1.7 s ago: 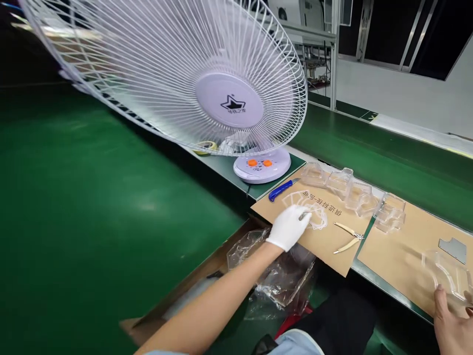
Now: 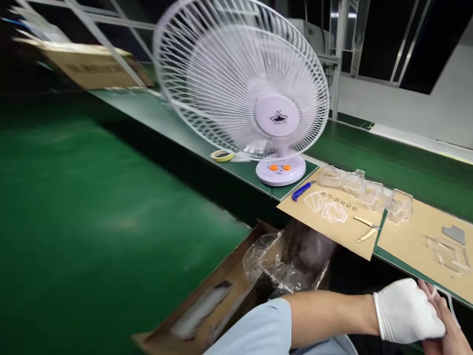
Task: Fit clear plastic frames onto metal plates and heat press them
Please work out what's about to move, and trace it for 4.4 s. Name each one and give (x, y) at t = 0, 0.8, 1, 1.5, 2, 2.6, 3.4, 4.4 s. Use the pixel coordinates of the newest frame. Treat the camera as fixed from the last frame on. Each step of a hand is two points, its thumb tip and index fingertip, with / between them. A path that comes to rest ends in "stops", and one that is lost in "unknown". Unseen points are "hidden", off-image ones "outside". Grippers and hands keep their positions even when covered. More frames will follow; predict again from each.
thin translucent white frame: (446, 301) (471, 315) (459, 285) (447, 250) (460, 252) outside (449, 259) (456, 257)
left hand: (438, 320)/(427, 321) (463, 290)/(457, 298) (451, 266)/(445, 274) (443, 237)/(437, 242) (458, 241)/(456, 246) outside (445, 249)/(441, 254) (447, 247)/(444, 252)
right hand: (439, 295)/(419, 278) outside/(466, 315) outside/(458, 292) (459, 251)/(451, 260) outside/(470, 263) outside (464, 266)/(456, 267) (472, 262)/(467, 257)

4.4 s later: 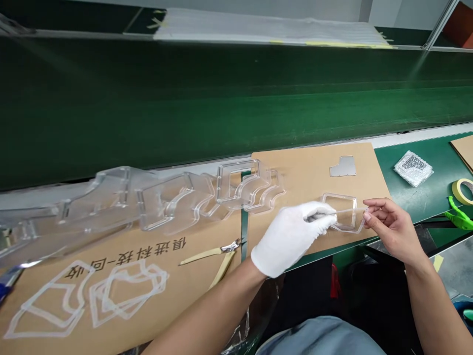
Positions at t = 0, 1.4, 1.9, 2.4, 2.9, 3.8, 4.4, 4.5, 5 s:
thin translucent white frame: (347, 218) (341, 210) (342, 210) (342, 211) (342, 211) (344, 212) (342, 212) stops
left hand: (333, 216)/(335, 218) (329, 202)/(328, 202) (327, 205)/(328, 199) (327, 202)/(328, 195) (328, 199)/(329, 192) (350, 198)/(347, 199) (334, 195)/(334, 196) (334, 195)/(335, 196) (327, 190)/(332, 191)
right hand: (364, 214)/(362, 204) (354, 203)/(355, 198) (355, 203)/(355, 198) (354, 210)/(358, 197) (353, 206)/(353, 196) (351, 203)/(349, 198) (347, 199)/(347, 197) (346, 198)/(346, 197) (344, 194)/(343, 197)

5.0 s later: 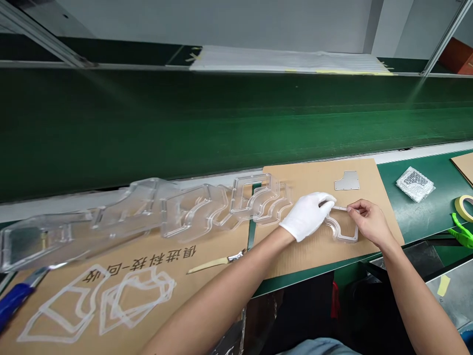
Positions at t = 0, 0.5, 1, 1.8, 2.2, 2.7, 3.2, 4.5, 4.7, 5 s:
notched metal plate with dark face: (347, 181) (347, 181) (347, 181) (347, 181) (347, 181) (347, 181) (347, 181) (350, 177) (358, 184) (442, 301)
left hand: (331, 204)/(336, 205) (330, 204)/(333, 203) (329, 200)/(333, 205) (335, 217)/(334, 204) (335, 214)/(334, 205) (332, 208)/(334, 206) (336, 207)/(337, 210) (349, 186)/(342, 185) (358, 193)/(349, 198) (431, 318)/(401, 306)
right hand: (347, 208)/(347, 210) (339, 206)/(341, 211) (347, 195)/(345, 205) (341, 223)/(345, 207) (341, 226)/(345, 205) (341, 226)/(347, 206) (357, 221)/(358, 212) (375, 227)/(373, 216) (385, 229)/(383, 214) outside/(437, 244)

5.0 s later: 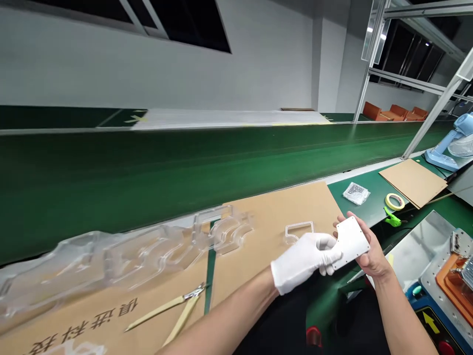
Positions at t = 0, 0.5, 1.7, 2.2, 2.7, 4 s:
notched metal plate with dark face: (350, 242) (364, 287) (307, 270) (305, 254) (302, 235) (303, 236)
left hand: (344, 252)/(334, 259) (348, 253)/(342, 274) (299, 266)/(312, 273) (301, 260)/(299, 247) (296, 237)/(295, 226) (295, 242)/(294, 229)
right hand: (367, 264)/(350, 215) (390, 340)/(361, 249) (316, 285)/(320, 252) (309, 267)/(315, 245) (306, 251)/(311, 219) (304, 252)/(306, 225)

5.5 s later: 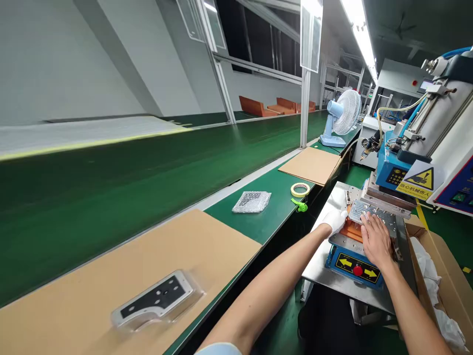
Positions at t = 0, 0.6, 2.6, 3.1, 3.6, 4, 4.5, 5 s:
perforated steel cover plate: (370, 215) (368, 216) (315, 240) (321, 238) (304, 248) stops
clear shell with fitted black plate: hidden hidden (368, 219) (350, 247) (312, 231) (200, 178) (188, 180) (188, 180)
left hand: (354, 210)/(350, 218) (346, 203)/(345, 210) (321, 255)/(307, 243) (329, 254)/(318, 242) (226, 319)/(242, 311) outside outside outside/(79, 342)
right hand: (364, 226)/(361, 215) (360, 225)/(358, 214) (373, 227)/(378, 216) (350, 267)/(357, 245) (303, 252)/(308, 230) (174, 187)/(192, 176) (148, 221)/(153, 207) (185, 319)/(140, 283)

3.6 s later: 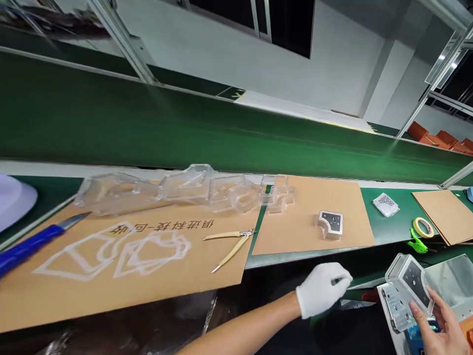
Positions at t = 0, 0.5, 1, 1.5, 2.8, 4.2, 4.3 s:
clear plastic shell: (330, 227) (330, 227) (330, 227) (334, 236) outside outside outside
notched metal plate with dark face: (332, 222) (332, 222) (332, 222) (338, 233) outside outside outside
perforated steel cover plate: (398, 308) (398, 308) (398, 308) (398, 308) hidden (405, 316) (401, 315)
clear shell with fitted black plate: (412, 283) (365, 173) (357, 169) stops
left hand: (345, 279)/(352, 286) (301, 234)/(306, 229) (301, 236)/(308, 231) (316, 241)/(315, 219) outside (411, 335)/(414, 320) (406, 338)/(411, 321)
right hand: (413, 303)/(423, 286) (362, 173)/(369, 172) (348, 184)/(351, 178) (338, 254)/(340, 216) outside outside outside

